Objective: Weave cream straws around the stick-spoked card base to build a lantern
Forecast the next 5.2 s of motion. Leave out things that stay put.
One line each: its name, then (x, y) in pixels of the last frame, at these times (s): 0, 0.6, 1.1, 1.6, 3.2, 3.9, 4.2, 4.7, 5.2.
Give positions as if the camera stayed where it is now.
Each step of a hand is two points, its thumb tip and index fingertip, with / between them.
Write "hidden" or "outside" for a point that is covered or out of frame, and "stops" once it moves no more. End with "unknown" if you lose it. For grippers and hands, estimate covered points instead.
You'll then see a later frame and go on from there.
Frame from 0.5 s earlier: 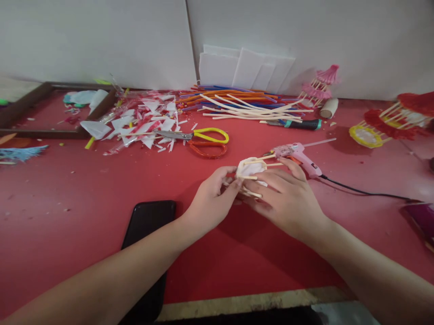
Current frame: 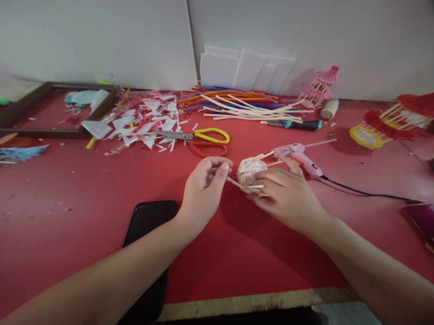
white card lantern base with cream straw spokes: (252, 175) (251, 175) (251, 175) (249, 175) (249, 173) (247, 169) (238, 163) (242, 165) (249, 167)
pink hot glue gun: (296, 153) (296, 153) (296, 153) (296, 153) (296, 153) (362, 112) (350, 157) (293, 200) (281, 195)
left hand: (228, 165)/(230, 166) (233, 168)/(231, 170) (207, 155)/(205, 180) (248, 182)/(240, 169) (235, 175)/(236, 161) (232, 174)/(231, 157) (227, 167)/(224, 153) (230, 172)/(228, 156) (234, 174)/(234, 159)
right hand: (254, 190)/(252, 192) (253, 191)/(252, 193) (253, 191)/(250, 190) (252, 192)/(248, 184) (321, 157)/(320, 155) (331, 141)/(342, 137) (319, 166)/(325, 167) (288, 190)/(284, 182) (281, 188)/(284, 187)

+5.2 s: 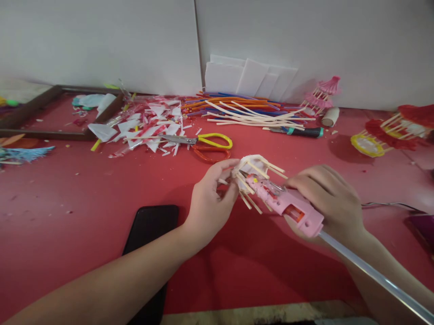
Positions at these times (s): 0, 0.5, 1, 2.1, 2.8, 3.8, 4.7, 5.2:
white card lantern base with cream straw spokes: (252, 173) (253, 174) (252, 176) (246, 173) (255, 178) (266, 190) (268, 198) (269, 195)
pink hot glue gun: (285, 202) (285, 200) (287, 196) hidden (296, 164) stops
left hand: (238, 180)/(238, 165) (239, 181)/(239, 165) (241, 181)/(240, 166) (235, 172)/(229, 162) (244, 183)/(244, 168) (249, 197)/(256, 176) (258, 197)/(256, 190) (262, 198)/(262, 194)

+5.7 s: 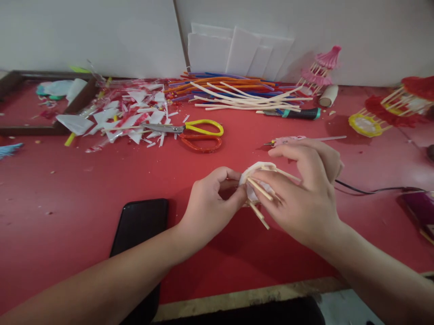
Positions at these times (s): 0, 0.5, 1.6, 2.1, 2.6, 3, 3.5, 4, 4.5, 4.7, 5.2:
white card lantern base with cream straw spokes: (256, 184) (256, 185) (254, 203) (254, 179) (248, 170) (250, 171) (244, 167) (244, 166) (243, 162) (241, 161) (248, 163)
pink hot glue gun: (290, 142) (290, 142) (290, 142) (290, 142) (297, 146) (301, 144) stops
left hand: (248, 187)/(245, 188) (252, 185)/(246, 186) (245, 194)/(238, 194) (242, 179)/(237, 179) (234, 166)/(229, 162) (235, 169)/(230, 164) (239, 172)/(229, 167) (235, 174)/(230, 166) (229, 165)/(223, 158) (229, 168)/(222, 161) (235, 169)/(230, 164)
right hand: (259, 178)/(260, 182) (259, 179)/(258, 185) (240, 187)/(252, 205) (282, 93)/(303, 130) (294, 156)/(314, 161) (313, 139)/(313, 134) (256, 190)/(243, 182) (252, 195)/(236, 174) (303, 187)/(304, 187) (262, 197)/(258, 189) (252, 194)/(248, 186)

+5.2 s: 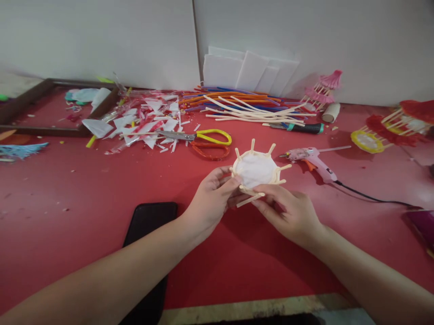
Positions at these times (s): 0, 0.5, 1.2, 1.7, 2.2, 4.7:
white card lantern base with cream straw spokes: (256, 172) (254, 166) (242, 158) (245, 159) (247, 161) (218, 139)
scissors with yellow and red handles: (195, 138) (195, 138) (195, 138) (195, 138) (195, 138) (263, 134)
left hand: (244, 177)/(239, 172) (248, 178)/(240, 177) (235, 169)/(231, 170) (244, 171)/(236, 170) (242, 172)/(237, 169) (218, 162)/(215, 161)
right hand: (259, 202)/(255, 193) (250, 203)/(266, 179) (271, 192)/(261, 181) (275, 187)/(264, 179) (272, 186)/(266, 182) (253, 146)/(269, 152)

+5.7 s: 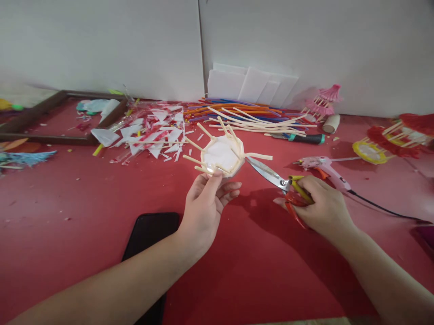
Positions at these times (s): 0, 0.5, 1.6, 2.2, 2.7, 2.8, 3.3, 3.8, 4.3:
white card lantern base with cream straw spokes: (222, 156) (227, 158) (223, 163) (246, 164) (265, 182) (266, 183) (265, 194) (274, 209) (271, 209)
scissors with yellow and red handles: (289, 186) (293, 185) (287, 189) (264, 201) (267, 215) stops
left hand: (225, 171)/(219, 179) (227, 173)/(221, 177) (223, 176)/(219, 179) (239, 177)/(233, 176) (255, 190)/(250, 189) (257, 191)/(251, 189) (250, 193)/(254, 181) (262, 209)/(263, 197) (262, 210)/(257, 198)
right hand: (278, 198)/(297, 196) (285, 193)/(300, 189) (277, 198)/(294, 202) (276, 210)/(273, 202) (287, 207)/(274, 203) (286, 206)/(274, 203) (319, 209)/(322, 203) (284, 208)/(276, 203) (274, 207)/(271, 212)

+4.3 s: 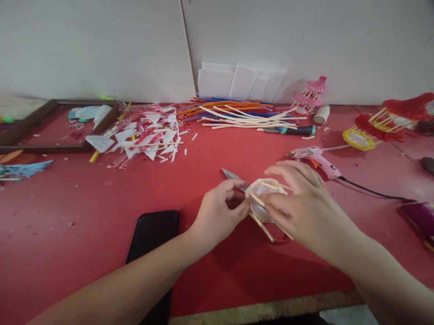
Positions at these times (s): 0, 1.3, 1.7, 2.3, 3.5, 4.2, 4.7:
white card lantern base with cream straw spokes: (264, 200) (248, 176) (240, 166) (249, 171) (251, 173) (251, 176) (242, 168)
pink hot glue gun: (315, 157) hidden (349, 200) (286, 200) (289, 195) (289, 189) (304, 166)
left hand: (256, 200)/(252, 190) (237, 181)/(232, 178) (230, 176)/(224, 175) (240, 183)/(233, 180) (243, 184)/(243, 177) (243, 183)/(244, 177) (231, 174)/(227, 170)

